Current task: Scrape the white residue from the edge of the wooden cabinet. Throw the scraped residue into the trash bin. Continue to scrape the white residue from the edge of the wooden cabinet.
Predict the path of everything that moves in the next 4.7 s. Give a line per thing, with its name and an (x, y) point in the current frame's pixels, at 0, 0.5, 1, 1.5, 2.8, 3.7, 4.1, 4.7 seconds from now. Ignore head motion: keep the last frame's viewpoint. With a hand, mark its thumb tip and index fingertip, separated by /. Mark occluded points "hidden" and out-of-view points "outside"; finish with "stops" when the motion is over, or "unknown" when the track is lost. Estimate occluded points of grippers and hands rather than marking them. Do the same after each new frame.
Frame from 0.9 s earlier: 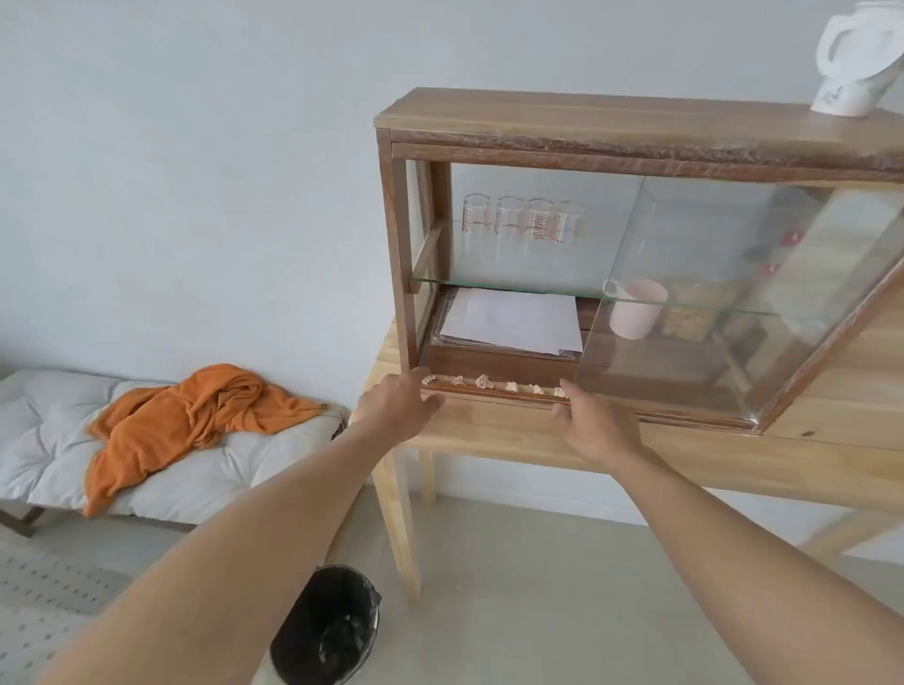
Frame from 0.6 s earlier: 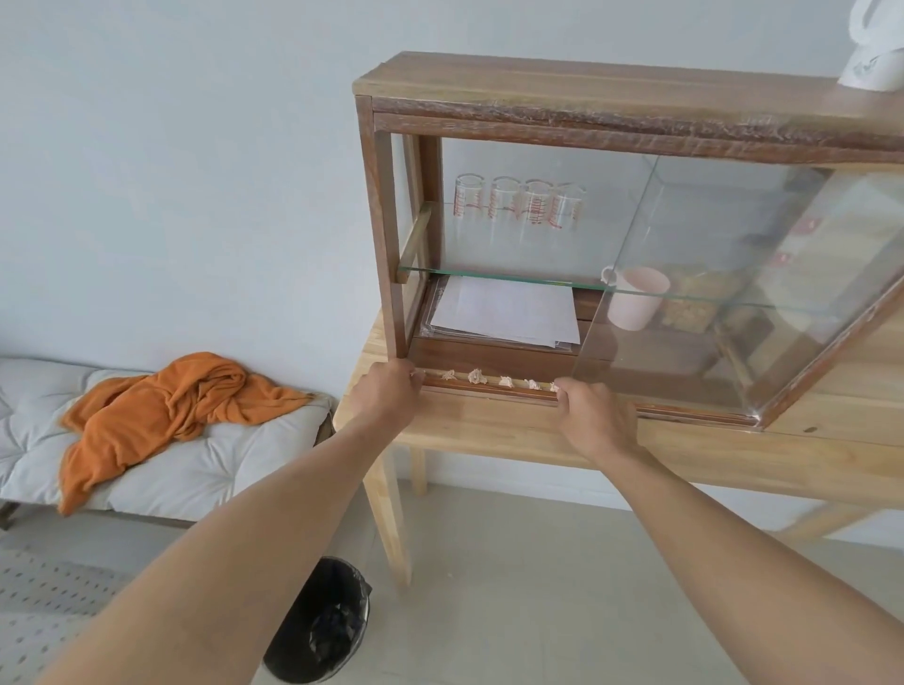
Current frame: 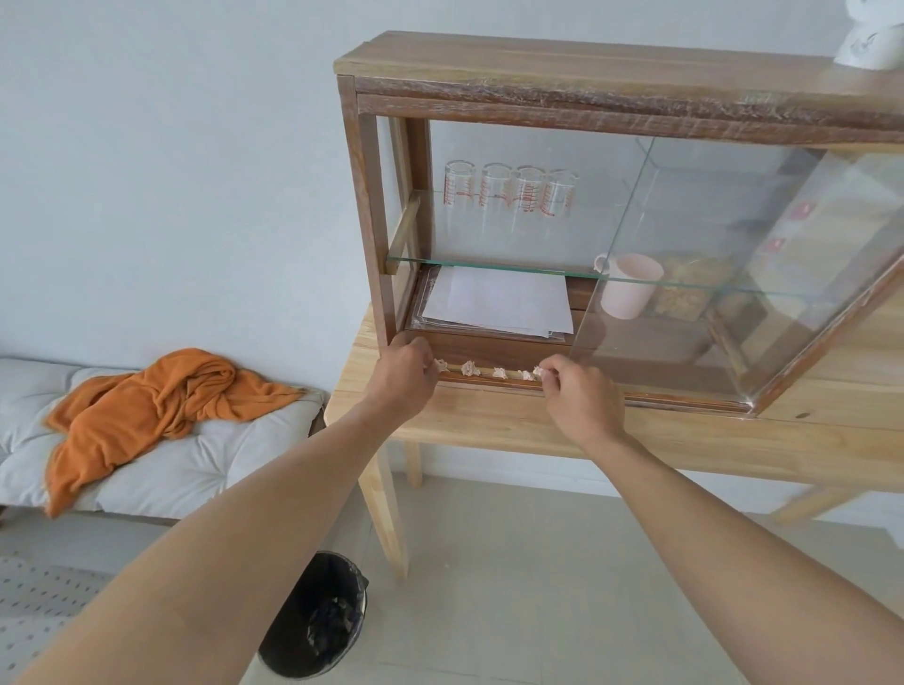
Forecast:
small white residue bits: (439, 366) (443, 368) (358, 432) (263, 505) hidden hidden hidden hidden
small white residue piece: (538, 370) (520, 375) (471, 398) (305, 489) hidden hidden hidden hidden
left hand: (429, 364)/(427, 367) (429, 366)/(442, 371) (397, 389)/(405, 392) (251, 510)/(256, 510) (270, 598)/(268, 578) (395, 400)/(382, 366) (468, 381)/(464, 359) (478, 367)/(480, 369)
right hand: (552, 370)/(542, 370) (530, 377)/(525, 379) (474, 399)/(474, 403) (307, 490)/(311, 492) (322, 568)/(328, 550) (485, 401)/(489, 384) (531, 377)/(536, 366) (531, 375)/(527, 374)

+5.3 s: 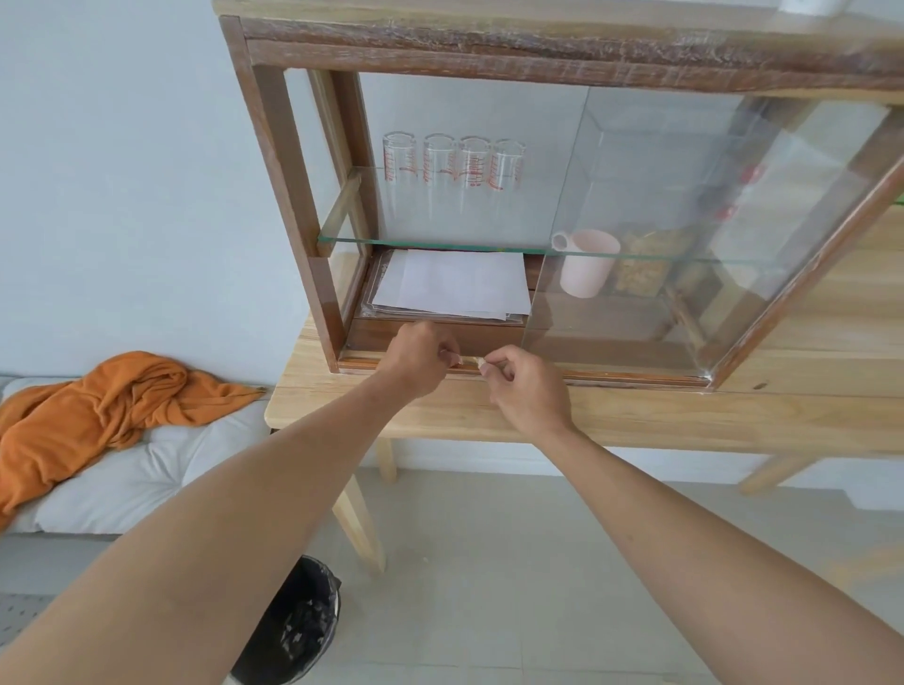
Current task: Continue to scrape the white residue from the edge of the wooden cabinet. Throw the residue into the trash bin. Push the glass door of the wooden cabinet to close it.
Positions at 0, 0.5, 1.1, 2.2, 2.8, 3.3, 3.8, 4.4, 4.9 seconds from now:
sliding glass door: (667, 237) (667, 237) (667, 237) (667, 237) (667, 237) (674, 251) (590, 243) (493, 236) (462, 230)
crumpled white residue lump: (453, 357) (345, 398) (194, 576) hidden hidden hidden hidden hidden hidden
small white residue piece: (482, 363) (414, 404) (239, 545) hidden hidden hidden hidden hidden hidden
left hand: (444, 355)/(455, 363) (343, 402)/(355, 409) (175, 582)/(185, 584) (160, 557)/(152, 528) (289, 339)/(268, 296) (354, 318)/(303, 255) (346, 328)/(305, 258) (340, 334)/(309, 262) (335, 338)/(308, 263)
right hand: (486, 364)/(485, 368) (411, 401)/(417, 410) (241, 542)/(253, 545) (221, 525)/(236, 507) (506, 318)/(505, 334) (606, 319)/(598, 237) (512, 314)/(489, 224) (415, 309)/(378, 214) (372, 300)/(338, 209)

